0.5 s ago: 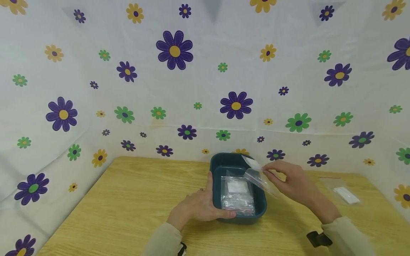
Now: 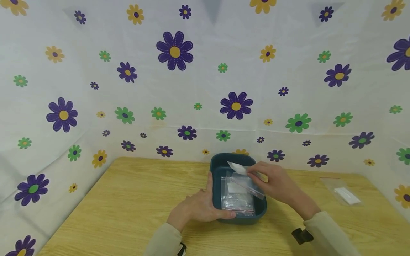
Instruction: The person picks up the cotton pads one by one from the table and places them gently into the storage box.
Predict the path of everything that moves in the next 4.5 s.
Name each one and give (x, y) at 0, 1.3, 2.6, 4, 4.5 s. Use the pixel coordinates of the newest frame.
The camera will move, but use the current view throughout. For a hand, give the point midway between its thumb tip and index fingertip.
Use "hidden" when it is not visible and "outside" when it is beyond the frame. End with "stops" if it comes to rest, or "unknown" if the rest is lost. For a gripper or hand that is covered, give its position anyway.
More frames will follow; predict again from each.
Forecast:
clear bag of cotton pads: (245, 179) (240, 187) stops
right hand: (247, 174) (239, 179) (264, 174) (325, 174) (333, 181)

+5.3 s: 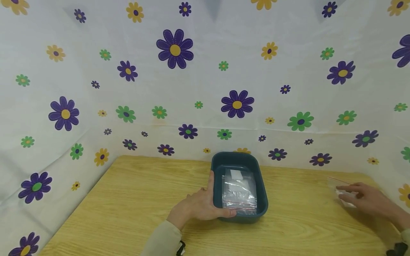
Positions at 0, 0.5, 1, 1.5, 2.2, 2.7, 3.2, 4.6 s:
clear bag of cotton pads: (343, 193) (344, 193) (345, 196) (337, 191) (328, 188) (309, 184) (293, 182) (259, 176)
right hand: (334, 189) (337, 193) (338, 194) (334, 191) (325, 188) (309, 187) (293, 184) (263, 178)

